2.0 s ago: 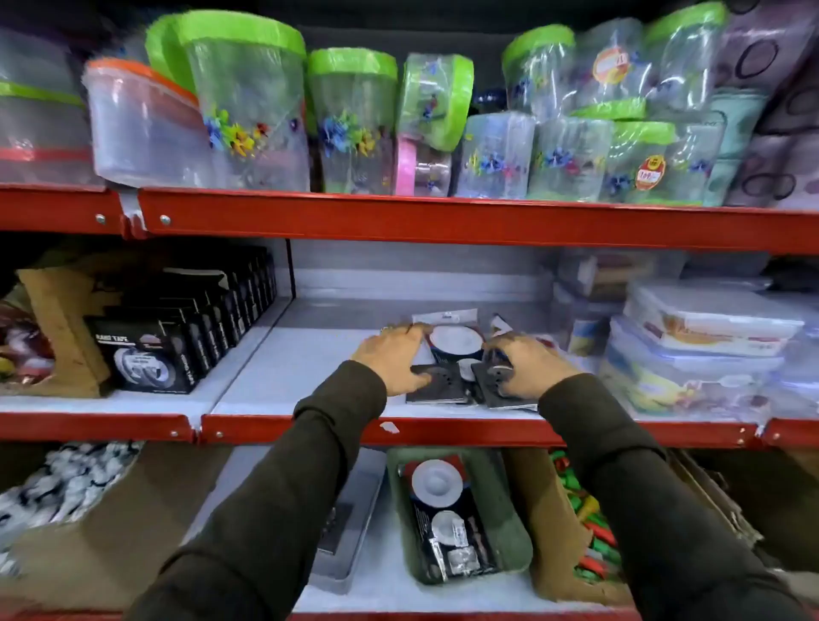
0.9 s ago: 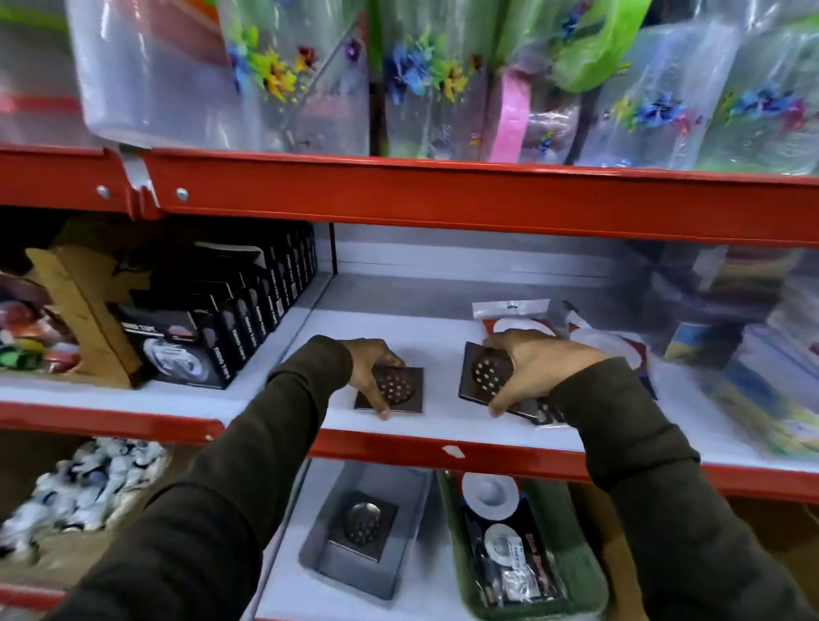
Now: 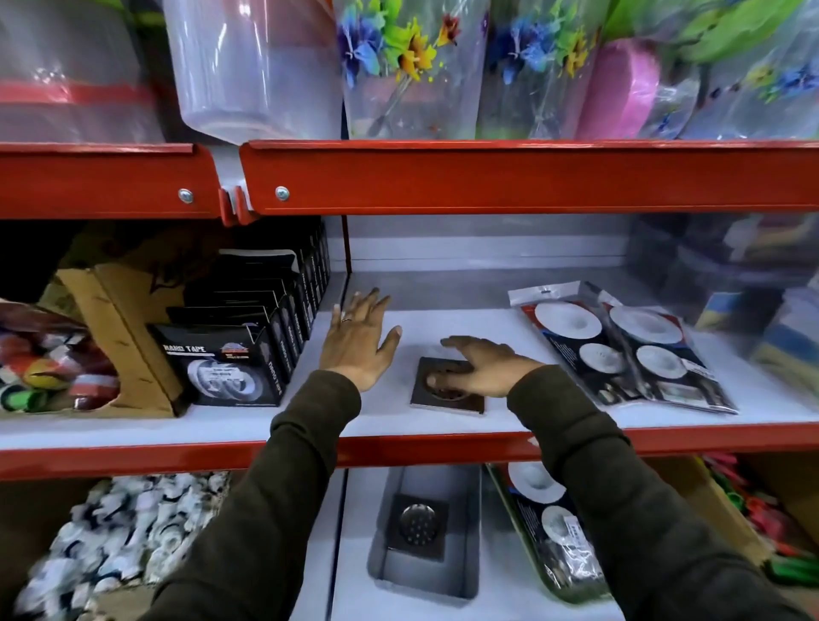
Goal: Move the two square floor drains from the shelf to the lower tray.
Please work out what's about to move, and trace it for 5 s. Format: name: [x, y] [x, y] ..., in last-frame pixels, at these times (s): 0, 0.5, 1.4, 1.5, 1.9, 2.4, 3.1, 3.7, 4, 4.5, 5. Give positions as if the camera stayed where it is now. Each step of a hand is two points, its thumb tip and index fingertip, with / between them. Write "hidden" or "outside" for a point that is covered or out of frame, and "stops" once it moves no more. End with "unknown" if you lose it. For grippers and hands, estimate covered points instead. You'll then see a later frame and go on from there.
square metal floor drain: [453, 386] [453, 386] [453, 386] [453, 386] [453, 386] [453, 386] [453, 386] [453, 386] [453, 386] [449, 383] [483, 381]
square metal floor drain: [448, 384] [438, 384] [438, 384] [438, 384] [438, 384] [438, 384] [498, 437] [409, 523] [410, 522] [419, 531] [419, 531]
round white floor drain package: [660, 356] [669, 351] [597, 344] [613, 351] [638, 357] stops
left hand: [397, 326]/[385, 293] [535, 333]/[519, 308] [612, 386]/[590, 386] [622, 390]/[609, 390] [646, 388]/[616, 389] [441, 385]/[413, 360] [409, 397]/[401, 351] stops
right hand: [432, 380]/[444, 341] [596, 335]/[591, 313] [662, 358]/[642, 349] [679, 369]/[658, 357] [709, 383]/[682, 353] [522, 386]/[508, 359] [506, 501]/[479, 404] [407, 565]/[409, 502] [394, 532]/[401, 504] [460, 410]/[449, 350] [495, 436]/[482, 370]

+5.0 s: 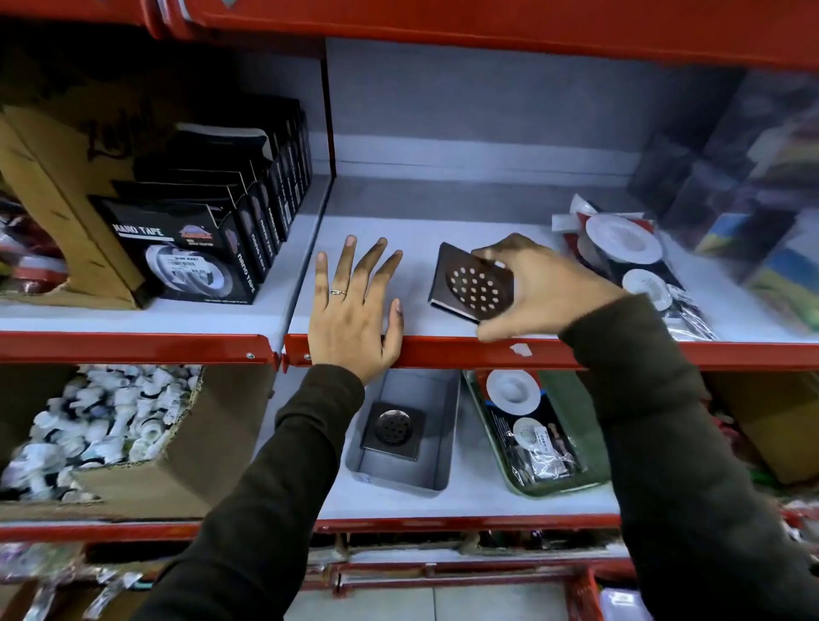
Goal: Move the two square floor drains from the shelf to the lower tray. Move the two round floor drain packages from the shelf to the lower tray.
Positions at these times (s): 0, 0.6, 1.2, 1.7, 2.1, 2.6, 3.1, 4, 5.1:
square metal floor drain: [471, 286] [391, 436] [397, 426] [405, 433] stops
round white floor drain package: [637, 273] [637, 273] [637, 273] [645, 272] [699, 292] [609, 473] [629, 474] [629, 474] hidden
round white floor drain package: hidden hidden hidden hidden hidden [654, 288] [654, 288] [720, 360] [566, 430]
left hand: [394, 301]/[388, 250] [392, 299]/[389, 249] [400, 292]/[392, 253] [636, 311]/[611, 318] [683, 352]/[657, 333] [597, 562]/[597, 547] [609, 414]/[595, 445] [678, 435]/[675, 416] [540, 472]/[525, 477]
right hand: [478, 335]/[470, 272] [395, 466]/[406, 416] [419, 411]/[419, 405] [710, 323]/[709, 324] [755, 340]/[766, 326] [666, 548]/[653, 525] [711, 400]/[700, 400] [773, 412]/[755, 398] [616, 456]/[629, 439]

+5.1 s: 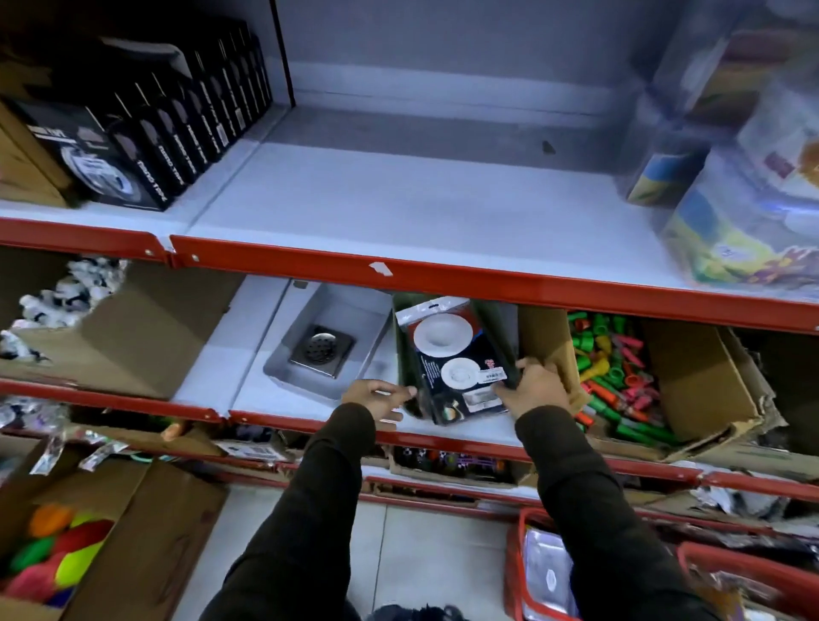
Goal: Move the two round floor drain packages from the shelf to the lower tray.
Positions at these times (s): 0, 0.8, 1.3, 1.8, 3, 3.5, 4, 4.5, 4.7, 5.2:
gray plastic tray: [330, 343] [330, 343] [330, 343] [330, 343] [330, 343] [330, 343] [330, 343] [330, 343] [330, 343] [340, 359]
left hand: [415, 390]/[404, 395] [316, 313]/[306, 337] [322, 328]/[313, 349] [331, 356]/[337, 341] [430, 356]/[419, 342] unknown
right hand: [492, 386]/[516, 375] [347, 337]/[338, 348] [342, 348]/[348, 362] [331, 364]/[342, 351] [473, 352]/[484, 342] unknown

